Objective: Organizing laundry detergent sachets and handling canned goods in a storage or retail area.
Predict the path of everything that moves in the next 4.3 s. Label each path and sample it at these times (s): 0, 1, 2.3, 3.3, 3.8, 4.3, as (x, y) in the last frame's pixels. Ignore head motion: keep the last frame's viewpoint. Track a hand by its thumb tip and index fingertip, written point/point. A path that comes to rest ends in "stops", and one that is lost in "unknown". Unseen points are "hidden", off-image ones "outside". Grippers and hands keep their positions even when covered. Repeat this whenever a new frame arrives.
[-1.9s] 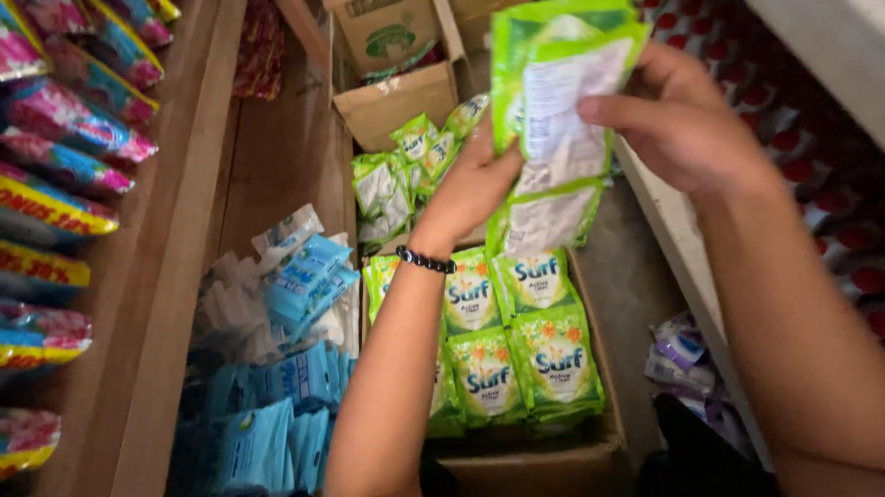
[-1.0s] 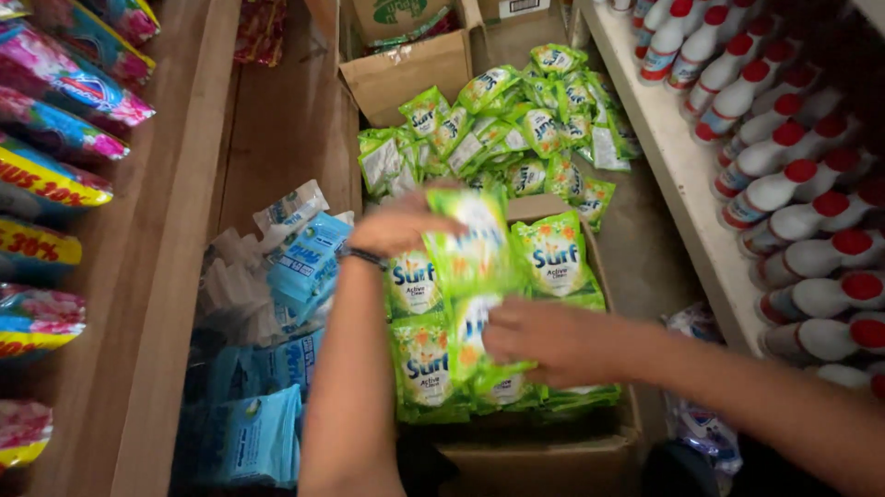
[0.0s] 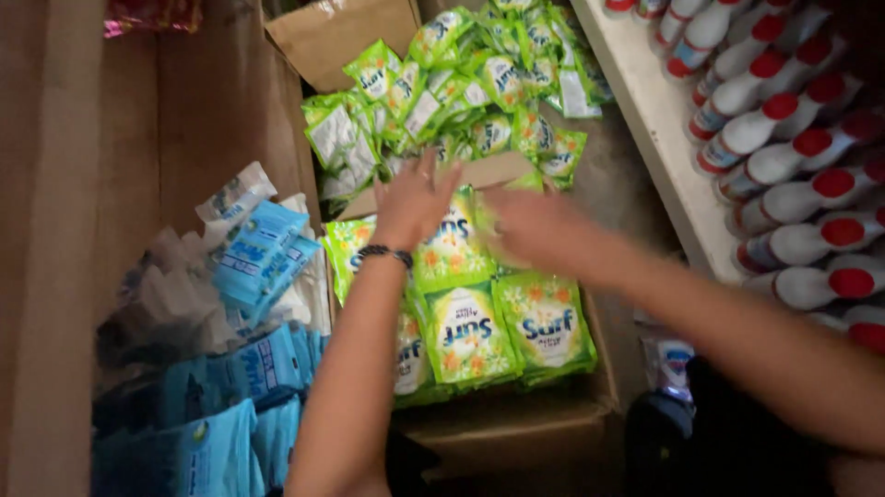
left hand: (455, 166)/(428, 146) (507, 168)/(492, 141) outside outside unknown
right hand: (485, 232)/(489, 209) (587, 230)/(581, 209) outside outside unknown

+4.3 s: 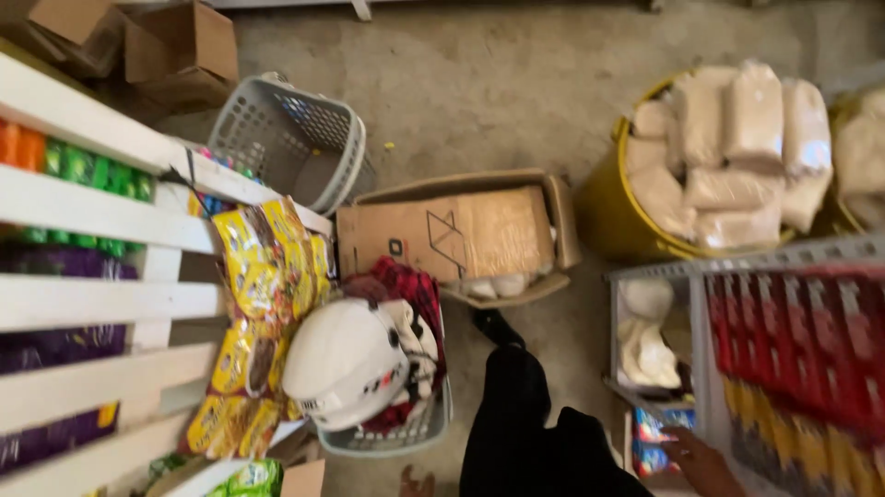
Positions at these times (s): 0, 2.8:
left hand: (432, 474)/(413, 468) (313, 127)/(308, 128)
right hand: (666, 449)/(657, 432) (284, 62)/(297, 65)

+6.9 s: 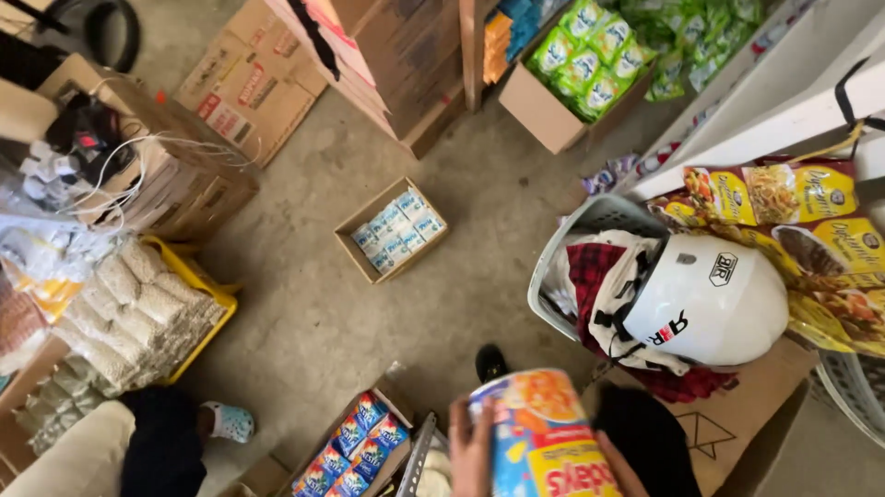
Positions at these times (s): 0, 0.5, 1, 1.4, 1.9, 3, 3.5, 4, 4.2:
large can of mixed fruit: (542, 439) (500, 312) (520, 182) (518, 188) (517, 198) (496, 183) stops
long printed cardboard sheet: (719, 421) (719, 421) (719, 421) (719, 421) (719, 421) (719, 421) (712, 434) (818, 490) outside
left hand: (485, 408)/(477, 399) (452, 321)/(410, 295) (495, 181)/(489, 196) (499, 186)/(499, 203) (494, 195)/(493, 206) (434, 337)/(449, 335) unknown

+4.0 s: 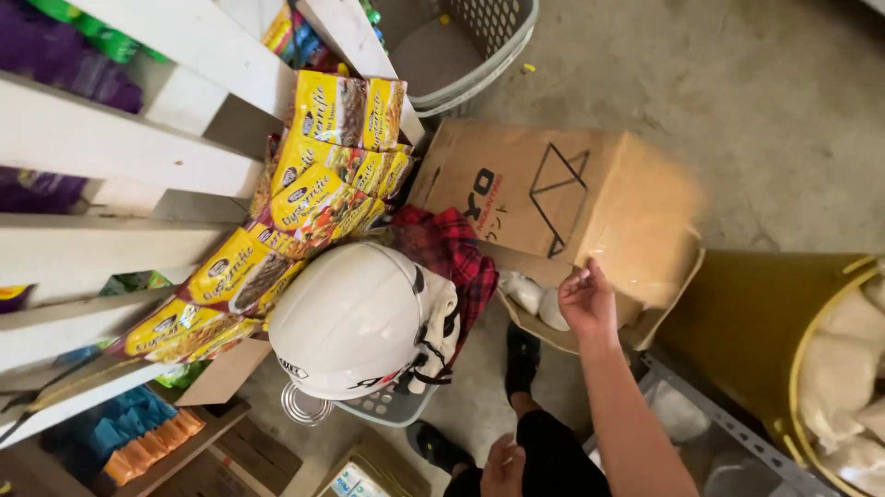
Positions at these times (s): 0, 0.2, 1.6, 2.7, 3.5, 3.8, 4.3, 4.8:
long printed cardboard sheet: (556, 200) (608, 206) outside outside outside outside outside outside
square cardboard piece: hidden hidden hidden outside outside outside outside (359, 442)
left hand: (511, 467)/(508, 479) (491, 433)/(503, 439) (572, 269)/(591, 272) outside outside/(340, 493) (358, 438)/(342, 468) (251, 482)/(250, 496) (257, 422)/(256, 452)

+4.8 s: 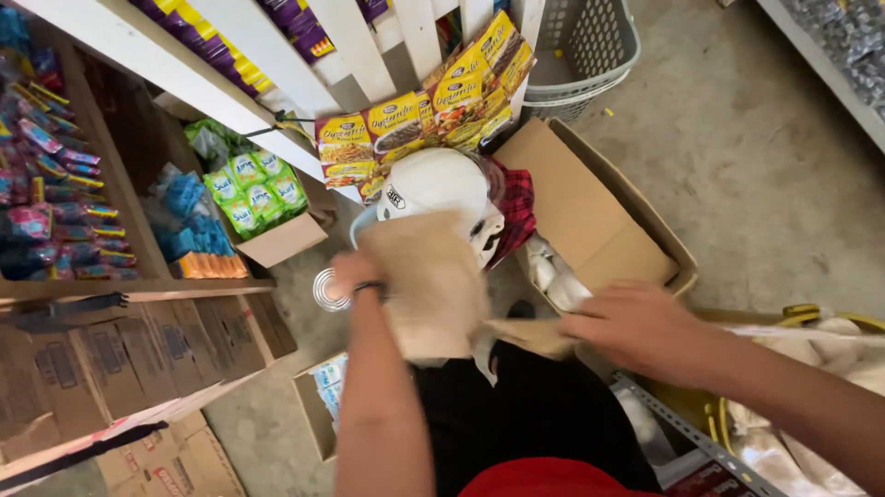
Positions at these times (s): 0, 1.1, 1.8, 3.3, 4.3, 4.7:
long printed cardboard sheet: (691, 331) (553, 235) (553, 235) hidden hidden hidden
square cardboard piece: (426, 286) (285, 351) (316, 331) (382, 318) stops
left hand: (373, 236)/(356, 262) (301, 377)/(295, 364) (283, 358)/(260, 355) unknown
right hand: (598, 346)/(569, 330) (418, 296)/(421, 296) (332, 315)/(337, 310) (435, 335)/(435, 325) unknown

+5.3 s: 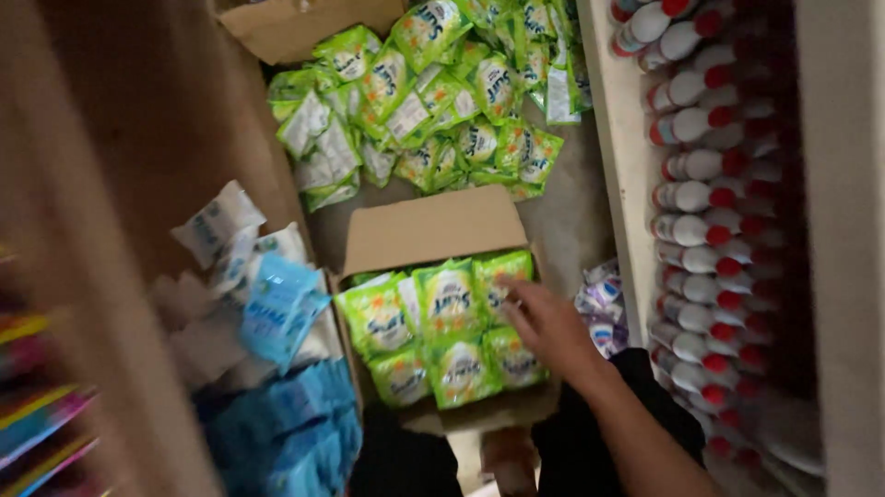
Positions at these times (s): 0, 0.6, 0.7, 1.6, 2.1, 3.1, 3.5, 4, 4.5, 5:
green Surf sachet strip: hidden hidden hidden hidden (505, 130) (493, 107) (443, 83) (490, 204) (484, 128) (434, 419)
left hand: (555, 381)/(551, 370) (564, 372)/(560, 365) (566, 375)/(562, 370) (474, 213)/(468, 197) (474, 192)/(462, 195) (478, 187)/(468, 177) (419, 149)/(418, 144) (439, 186)/(411, 156) (392, 215)/(387, 191) (393, 385)/(394, 380)
right hand: (508, 309)/(502, 280) (573, 291)/(567, 260) (607, 285)/(607, 254) (496, 183)/(494, 176) (507, 162)/(517, 159) (502, 106)/(509, 94) (459, 78)/(469, 73) (500, 125)/(535, 138) unknown

